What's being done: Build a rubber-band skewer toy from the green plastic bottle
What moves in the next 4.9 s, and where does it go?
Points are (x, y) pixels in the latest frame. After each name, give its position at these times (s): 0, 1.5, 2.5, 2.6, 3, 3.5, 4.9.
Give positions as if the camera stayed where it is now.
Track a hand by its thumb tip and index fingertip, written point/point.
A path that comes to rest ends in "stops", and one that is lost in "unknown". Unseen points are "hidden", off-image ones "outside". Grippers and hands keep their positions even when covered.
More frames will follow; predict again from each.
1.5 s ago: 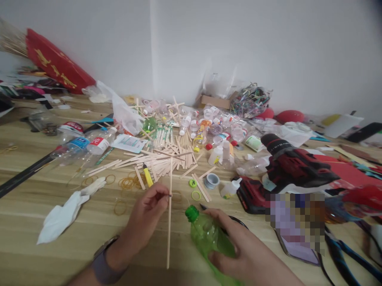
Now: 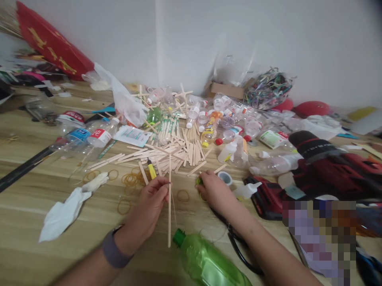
wooden skewer with crossed-stick propeller: (170, 191) (163, 186) (164, 189) (161, 189) (151, 185) (148, 187) (152, 187)
lime green bottle cap: (199, 182) (191, 209) stops
thin metal wire: (218, 237) hidden (219, 239) (219, 239) (220, 236) (221, 235) (246, 226)
left hand: (172, 185)/(170, 184) (163, 181)/(162, 180) (164, 186)/(163, 186) (162, 186)/(161, 187) (156, 182)/(153, 183) (154, 182)/(151, 184) (159, 182)/(154, 185)
right hand: (199, 184)/(198, 183) (193, 215)/(184, 206) (229, 230)/(221, 233) (227, 231)/(221, 234) (227, 224)/(225, 226) (227, 224)/(225, 227) (259, 221)/(256, 228)

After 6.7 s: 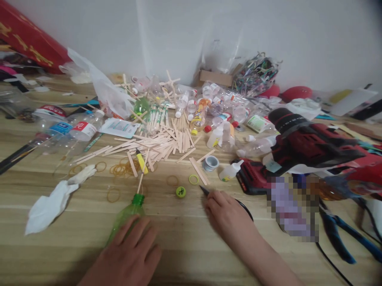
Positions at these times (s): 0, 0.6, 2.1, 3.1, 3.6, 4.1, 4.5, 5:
green plastic bottle: hidden (107, 218) (96, 237) stops
black scissors: (230, 205) (230, 205) (243, 228) (224, 214) (219, 210) (220, 210) (217, 211) (219, 217)
right hand: (209, 207)/(208, 209) (203, 217)/(201, 223) (242, 235)/(229, 213) (210, 198)/(206, 215) (205, 191)/(203, 211) (205, 190)/(203, 211) (205, 195)/(209, 214) (208, 204)/(205, 220)

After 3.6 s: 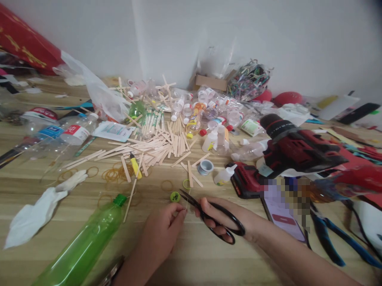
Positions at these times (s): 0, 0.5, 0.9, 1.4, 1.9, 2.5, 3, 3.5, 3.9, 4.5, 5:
green plastic bottle: (85, 245) (85, 245) (85, 245) (85, 245) (85, 245) (85, 245) (85, 245) (85, 245) (99, 231) (67, 268) (77, 234)
wooden skewer with crossed-stick propeller: (133, 191) (133, 191) (133, 191) (133, 191) (133, 191) (133, 191) (133, 191) (133, 191) (133, 196) (151, 187) (154, 187)
black scissors: (212, 216) (213, 215) (206, 218) (206, 226) (203, 235) (203, 229) (203, 231) (207, 216) (213, 209) stops
left hand: (185, 209)/(188, 220) (185, 209)/(188, 220) (186, 211)/(189, 220) (184, 211)/(189, 214) (182, 214)/(187, 222) (184, 211)/(189, 215) (183, 210)/(188, 220) (188, 261)/(190, 264) (102, 242)/(101, 201) (59, 283)/(98, 220) unknown
right hand: (198, 197)/(197, 217) (198, 196)/(197, 217) (198, 200)/(202, 219) (201, 209)/(199, 225) (201, 216)/(196, 234) (200, 207)/(198, 226) (194, 215)/(197, 230) (206, 203)/(201, 191) (129, 199)/(129, 202) (164, 179)/(165, 187) (164, 179)/(166, 186)

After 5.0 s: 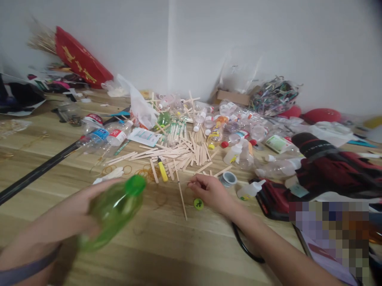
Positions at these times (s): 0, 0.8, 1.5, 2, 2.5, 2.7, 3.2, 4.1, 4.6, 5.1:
green plastic bottle: (124, 217) (134, 184) stops
lime green bottle cap: (198, 203) (198, 203) (198, 203) (198, 203) (198, 203) (198, 203) (202, 200) (207, 201) (205, 206) (209, 204)
thin metal wire: hidden (220, 229) (308, 244) (224, 229) (213, 257) (212, 252) (201, 258) (199, 251) (202, 250) (207, 244)
right hand: (190, 185)/(191, 191) (230, 245)/(229, 253) (279, 224)/(267, 228) (234, 227)/(225, 227) (215, 232)/(215, 236) (217, 212)/(214, 216) (203, 206)/(197, 191) (208, 207)/(204, 189) (205, 211)/(198, 194) (208, 208)/(201, 195)

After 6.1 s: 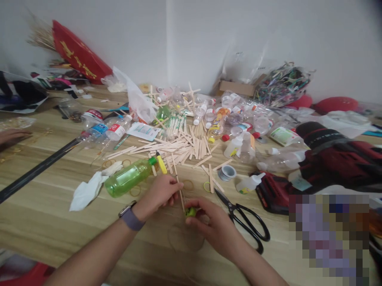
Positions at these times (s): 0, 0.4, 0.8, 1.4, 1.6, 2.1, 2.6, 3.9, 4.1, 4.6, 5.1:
wooden skewer with crossed-stick propeller: (178, 184) (177, 169) (180, 169) (188, 174) (190, 175) (177, 177) (182, 180) (183, 184) (184, 183) (185, 191) (183, 196)
lime green bottle cap: (191, 212) (196, 209) (197, 206) (206, 199) (204, 199) (198, 202) (201, 205) (205, 206) (206, 205) (210, 211) (211, 215)
thin metal wire: (186, 248) (177, 248) (176, 240) (196, 223) (195, 219) (194, 225) (195, 225) (195, 221) (197, 222) (191, 274) (189, 273)
left hand: (184, 184)/(178, 195) (183, 172)/(180, 183) (189, 173)/(187, 187) (203, 197)/(205, 198) (191, 188)/(189, 189) (186, 181)/(191, 187) (195, 194)/(201, 200) (198, 195)/(202, 203) (199, 199)/(203, 203) (200, 207)/(204, 211) (200, 210)/(205, 215)
right hand: (188, 219)/(185, 209) (193, 216)/(194, 201) (193, 213)/(198, 196) (203, 202)/(204, 192) (205, 200)/(202, 194) (195, 207)/(194, 198) (199, 209)/(194, 203) (200, 212)/(196, 196) (201, 212)/(198, 195) (200, 216)/(202, 203) (206, 223)/(203, 199)

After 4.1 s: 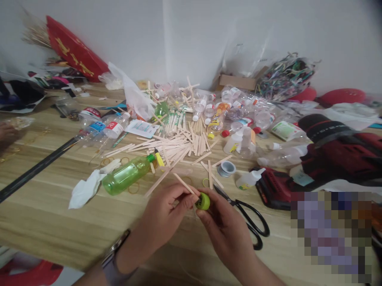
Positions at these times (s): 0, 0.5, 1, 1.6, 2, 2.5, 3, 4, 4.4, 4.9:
wooden skewer with crossed-stick propeller: (181, 180) (182, 188) (180, 193) (177, 192) (178, 193) (176, 192) (174, 194) (175, 195) stops
lime green bottle cap: (203, 202) (206, 208) (207, 212) (208, 209) (210, 213) (206, 213) stops
thin metal wire: (194, 218) (187, 271) (184, 270) (184, 270) (185, 272) (183, 273) (183, 273) (183, 271) hidden hidden
left hand: (196, 196)/(200, 200) (197, 204)/(202, 208) (197, 207)/(202, 212) (196, 201)/(201, 209) (200, 205)/(203, 218) (197, 205)/(200, 216) (195, 208)/(200, 213) (193, 210)/(197, 215) (195, 208)/(198, 212) (196, 209)/(198, 215)
right hand: (198, 209)/(196, 192) (197, 213)/(199, 199) (203, 220)/(200, 196) (202, 222)/(202, 195) (205, 223)/(202, 196) (202, 223)/(198, 190) (203, 220)/(199, 191) (202, 220)/(198, 188) (203, 219)/(199, 191) (202, 219)/(199, 193)

